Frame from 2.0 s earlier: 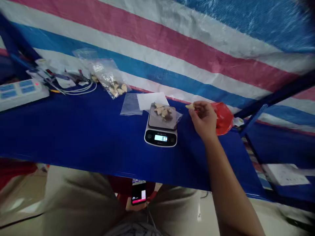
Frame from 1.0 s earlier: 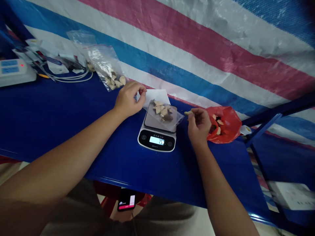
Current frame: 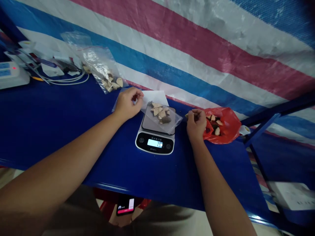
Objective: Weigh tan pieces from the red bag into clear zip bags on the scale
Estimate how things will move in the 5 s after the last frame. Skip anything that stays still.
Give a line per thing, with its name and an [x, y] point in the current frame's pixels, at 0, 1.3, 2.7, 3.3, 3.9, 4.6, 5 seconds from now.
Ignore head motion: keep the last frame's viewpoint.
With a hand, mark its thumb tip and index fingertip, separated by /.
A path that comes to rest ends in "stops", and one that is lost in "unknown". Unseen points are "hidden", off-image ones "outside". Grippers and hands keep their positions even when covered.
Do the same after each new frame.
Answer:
clear zip bag of tan pieces: [162, 115] [162, 115] [162, 115] [162, 115] [162, 115] [171, 123] [171, 122]
tan piece: [188, 115] [188, 117] [189, 117] [189, 117] [192, 115] [179, 128] [175, 126]
left hand: [140, 99]/[142, 99] [144, 96]/[138, 99] [145, 100]/[143, 99] [145, 99]/[143, 100] [151, 105]/[148, 104] [169, 141]/[184, 114] [175, 138]/[187, 115]
right hand: [191, 112]/[192, 112] [189, 113]/[191, 113] [189, 114]/[191, 114] [189, 114]/[191, 113] [189, 116]/[192, 113] [179, 127]/[182, 126] [175, 123]/[177, 122]

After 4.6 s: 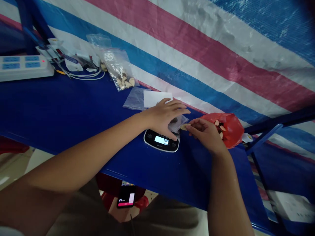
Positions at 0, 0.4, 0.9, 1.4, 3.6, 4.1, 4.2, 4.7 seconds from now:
clear zip bag of tan pieces: [177, 123] [178, 121] [170, 115] stops
tan piece: [185, 127] [181, 126] [177, 124] [173, 122] stops
left hand: [175, 139]/[191, 115] [180, 136]/[193, 116] [182, 122]/[189, 104] [154, 86]/[141, 93] unknown
right hand: [186, 126]/[188, 125] [182, 122]/[183, 121] [193, 117]/[194, 126] [211, 118]/[215, 131] [212, 127]/[210, 125] [215, 128]/[212, 125] [217, 129]/[213, 126] [211, 130]/[213, 125]

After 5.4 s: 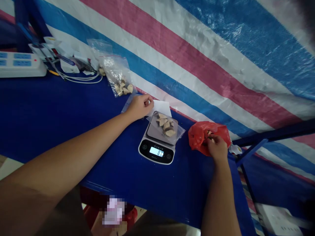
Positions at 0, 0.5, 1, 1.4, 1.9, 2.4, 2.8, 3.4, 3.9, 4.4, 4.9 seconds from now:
red plastic bag: [208, 137] [207, 138] [207, 139] [207, 140] [207, 142] [211, 146] stops
tan piece: hidden hidden hidden [182, 143] [182, 143] [182, 143] [182, 143] [182, 141] [182, 139] [211, 134] [218, 136]
tan piece: hidden hidden hidden hidden hidden [208, 133] [186, 140] [178, 133] hidden hidden hidden
left hand: [152, 104]/[151, 106] [152, 104]/[151, 106] [153, 105]/[152, 107] [153, 105]/[152, 107] [153, 106]/[152, 107] [153, 105]/[152, 107] [153, 105]/[152, 107] [157, 108]/[155, 110] [151, 99]/[149, 101] stops
right hand: [207, 138]/[208, 137] [213, 137]/[210, 133] [222, 135]/[211, 138] [214, 133]/[208, 140] [224, 135]/[218, 137] [210, 137]/[215, 130] [189, 141]/[190, 135] [180, 138]/[181, 140] [181, 140]/[179, 137] [209, 130]/[210, 134] [216, 133]/[215, 139]

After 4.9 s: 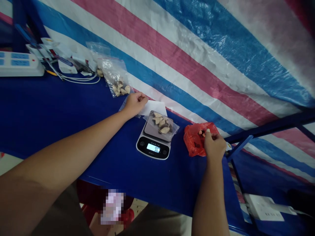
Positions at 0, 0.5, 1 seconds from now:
clear zip bag of tan pieces: [162, 124] [162, 124] [154, 117]
left hand: [148, 99]/[146, 102] [148, 97]/[146, 101] [180, 148]/[173, 138]

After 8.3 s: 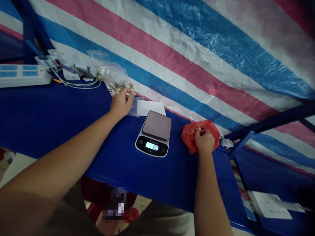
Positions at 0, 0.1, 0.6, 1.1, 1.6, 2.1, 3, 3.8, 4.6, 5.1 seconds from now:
red plastic bag: [200, 136] [202, 136] [201, 137] [200, 136] [202, 137] [202, 137] [202, 137] [202, 137] [201, 136] [193, 136]
empty clear zip bag: [133, 109] [133, 109] [133, 109] [130, 107] [152, 99] [141, 125] [160, 131] [145, 123] stops
left hand: [132, 94]/[133, 96] [132, 97]/[136, 95] [133, 100]/[136, 103] [126, 114]/[130, 111] [151, 99]/[153, 95] [168, 125]/[172, 123] [164, 140]/[177, 118] [168, 136]/[177, 123] [166, 132]/[174, 121] [166, 132]/[173, 121]
right hand: [198, 130]/[200, 133] [200, 131]/[202, 132] [208, 132]/[205, 130] [190, 131]/[192, 129] [200, 125]/[199, 124] [170, 127]/[168, 126] [166, 134]/[165, 129] [175, 131]/[172, 129] [191, 133]/[193, 140] [203, 129]/[198, 126]

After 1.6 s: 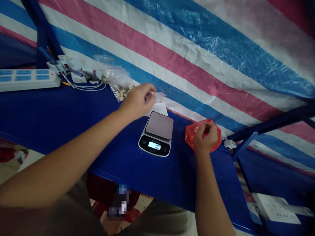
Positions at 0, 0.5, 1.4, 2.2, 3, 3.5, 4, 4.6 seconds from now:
red plastic bag: [203, 136] [203, 136] [203, 136] [203, 136] [203, 136] [195, 136] stops
empty clear zip bag: [157, 98] [145, 123] [163, 129] [149, 121] [148, 123] stops
left hand: [154, 99]/[156, 96] [171, 125]/[174, 123] [167, 139]/[179, 118] [170, 135]/[179, 123] [169, 131]/[176, 121] stops
right hand: [202, 125]/[201, 124] [173, 126]/[171, 125] [168, 133]/[167, 129] [177, 130]/[174, 129] [193, 133]/[195, 140] [206, 129]/[200, 126] [191, 133]/[192, 125] [193, 132]/[197, 129]

